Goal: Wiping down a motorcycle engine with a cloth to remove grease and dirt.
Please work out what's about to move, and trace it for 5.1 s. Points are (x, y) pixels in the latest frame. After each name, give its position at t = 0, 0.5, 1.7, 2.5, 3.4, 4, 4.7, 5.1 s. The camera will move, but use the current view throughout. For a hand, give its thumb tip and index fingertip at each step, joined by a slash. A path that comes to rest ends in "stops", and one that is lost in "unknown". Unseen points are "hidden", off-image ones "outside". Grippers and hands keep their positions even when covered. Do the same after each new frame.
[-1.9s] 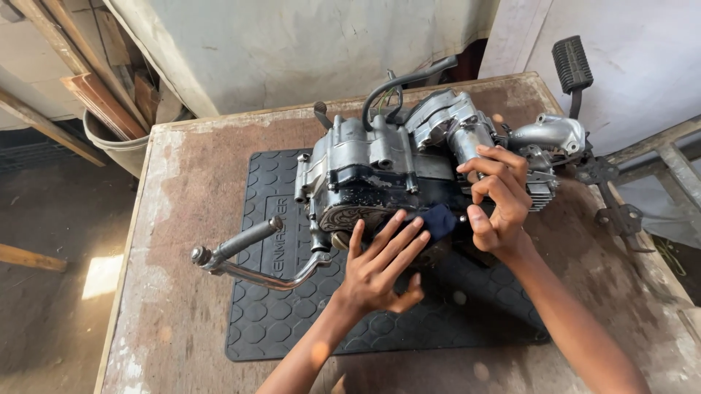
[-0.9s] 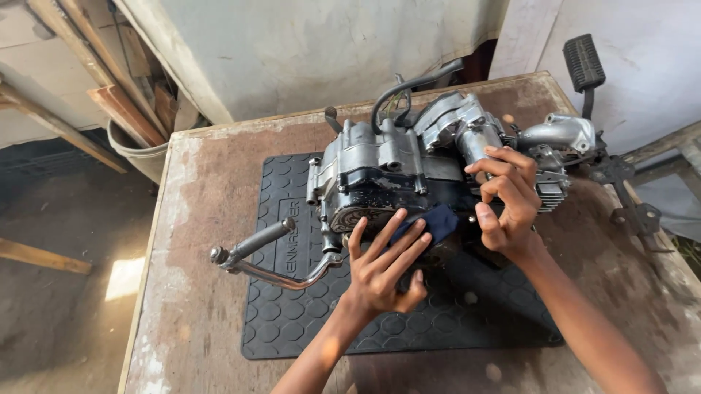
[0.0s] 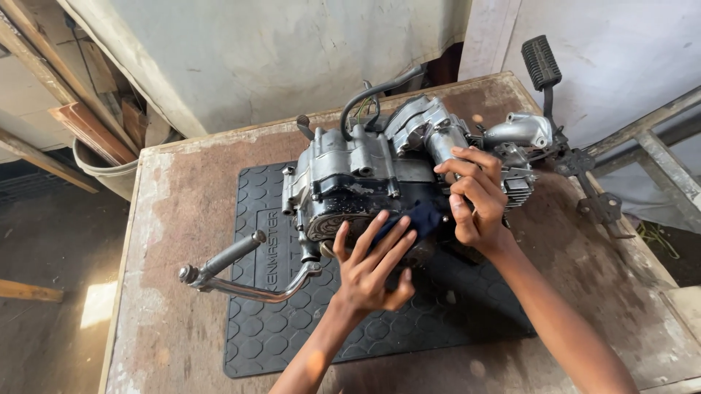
dark blue cloth: (414, 221) (409, 202) (408, 208) (402, 221) (397, 214) (396, 215) (412, 217) (417, 191)
left hand: (409, 270)/(418, 234) (416, 253)/(417, 212) (422, 260)/(416, 213) (417, 269)/(410, 221) (417, 267)/(404, 217) (417, 266)/(406, 219) (434, 270)/(423, 223) (445, 236)/(424, 190)

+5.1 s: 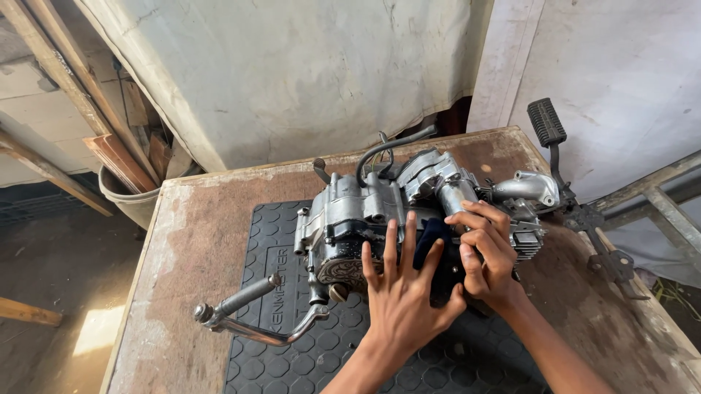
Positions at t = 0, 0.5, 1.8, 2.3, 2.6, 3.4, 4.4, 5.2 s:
dark blue cloth: (432, 241) (422, 229) (418, 240) (435, 241) (446, 247) (451, 249) (429, 228) (418, 258)
left hand: (459, 288)/(438, 240) (450, 270)/(425, 224) (447, 276)/(416, 230) (458, 275)/(425, 226) (461, 299)/(447, 242) (463, 291)/(450, 232) (463, 281)/(432, 230) (445, 292)/(414, 238)
right hand: (464, 248)/(461, 253) (463, 247)/(460, 253) (460, 247)/(458, 252) (465, 248)/(462, 251) (478, 248)/(469, 255) (477, 244)/(469, 256) (480, 245)/(470, 258) (473, 248)/(464, 254)

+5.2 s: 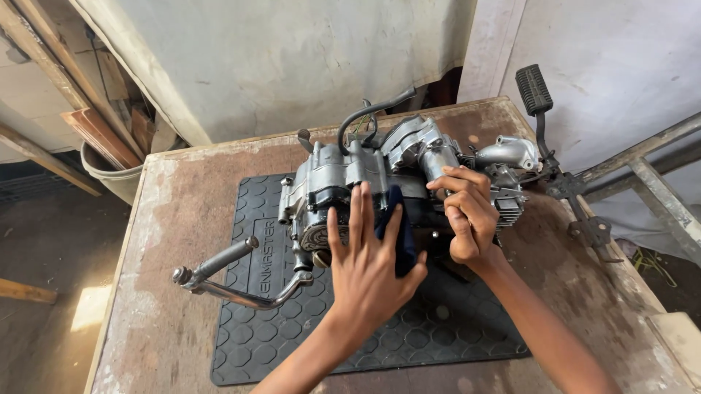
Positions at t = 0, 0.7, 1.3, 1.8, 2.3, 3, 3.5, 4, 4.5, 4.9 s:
dark blue cloth: (399, 224) (393, 244) (380, 256) (375, 262) (409, 239) (391, 235) (386, 236) (357, 220) (345, 232) (360, 229)
left hand: (425, 257)/(395, 205) (416, 280)/(377, 224) (410, 294)/(365, 234) (405, 312)/(376, 254) (438, 269)/(403, 211) (411, 262)/(390, 211) (405, 265)/(391, 213) (372, 243)/(349, 197) (361, 259)/(338, 217) (376, 249)/(363, 216)

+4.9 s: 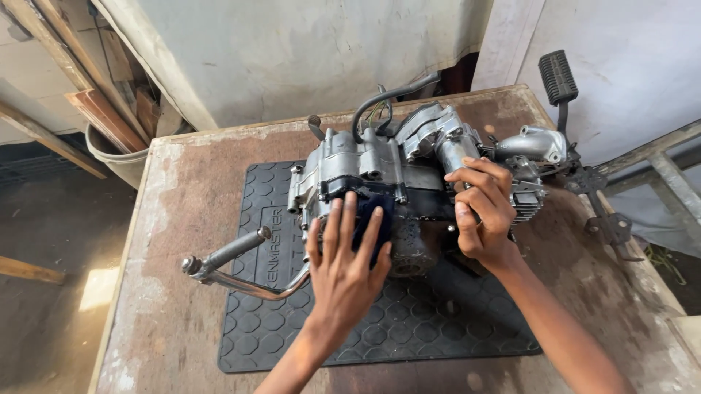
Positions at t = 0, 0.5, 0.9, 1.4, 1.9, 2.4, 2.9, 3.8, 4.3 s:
dark blue cloth: (372, 221) (381, 214) (375, 218) (378, 212) (416, 214) (392, 231) (382, 238) stops
left hand: (389, 242)/(376, 208) (379, 240)/(401, 215) (378, 230)/(383, 216) (380, 222)/(381, 211) (397, 228)/(428, 227) (334, 195)/(344, 171) (298, 194)/(314, 171) (313, 199)/(324, 183) (311, 200)/(325, 179)
right hand: (459, 205)/(455, 211) (453, 208)/(454, 214) (454, 202)/(453, 213) (454, 200)/(452, 212) (454, 200)/(452, 209) (395, 267)/(381, 233) (380, 292)/(367, 252) (393, 277)/(379, 257) (395, 266)/(384, 245)

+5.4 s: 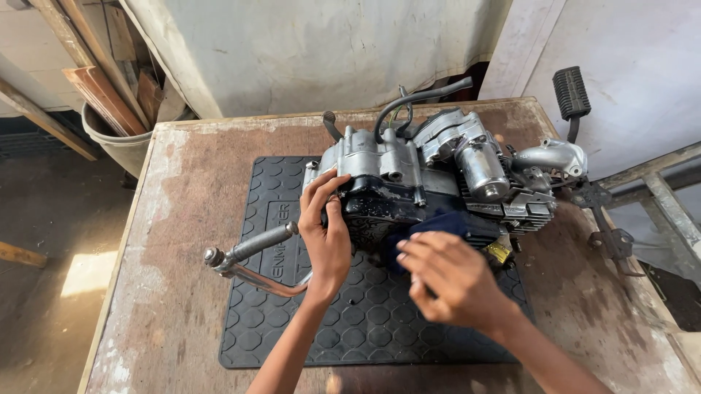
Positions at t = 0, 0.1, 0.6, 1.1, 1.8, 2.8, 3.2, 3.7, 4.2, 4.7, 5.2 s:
dark blue cloth: (427, 234) (420, 234) (418, 235) (400, 244) (417, 234) (413, 234) (422, 232) (422, 235) (414, 239) (419, 235) (417, 233)
right hand: (413, 273)/(403, 257) (405, 284)/(393, 271) (399, 278)/(384, 271) (382, 297)/(373, 284) (416, 266)/(401, 253) (394, 281)/(383, 265) (407, 276)/(393, 256) (403, 289)/(391, 268) (397, 297)/(384, 278) (413, 283)/(394, 252) (407, 289)/(385, 264)

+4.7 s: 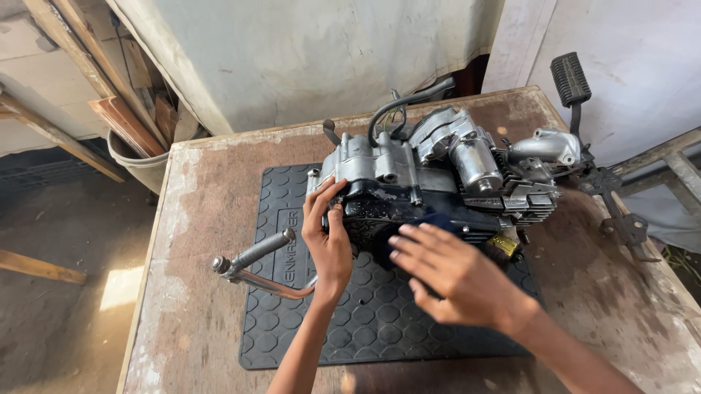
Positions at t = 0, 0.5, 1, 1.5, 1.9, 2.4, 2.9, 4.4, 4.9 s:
dark blue cloth: (416, 232) (415, 230) (416, 230) (417, 230) (415, 229) (416, 231) (400, 233) (414, 239) (415, 232)
right hand: (414, 279)/(393, 250) (409, 285)/(385, 262) (406, 287)/(383, 255) (406, 286)/(383, 256) (405, 284)/(383, 254) (422, 268)/(406, 251) (422, 262)/(408, 243) (400, 298)/(389, 280) (406, 279)/(394, 266)

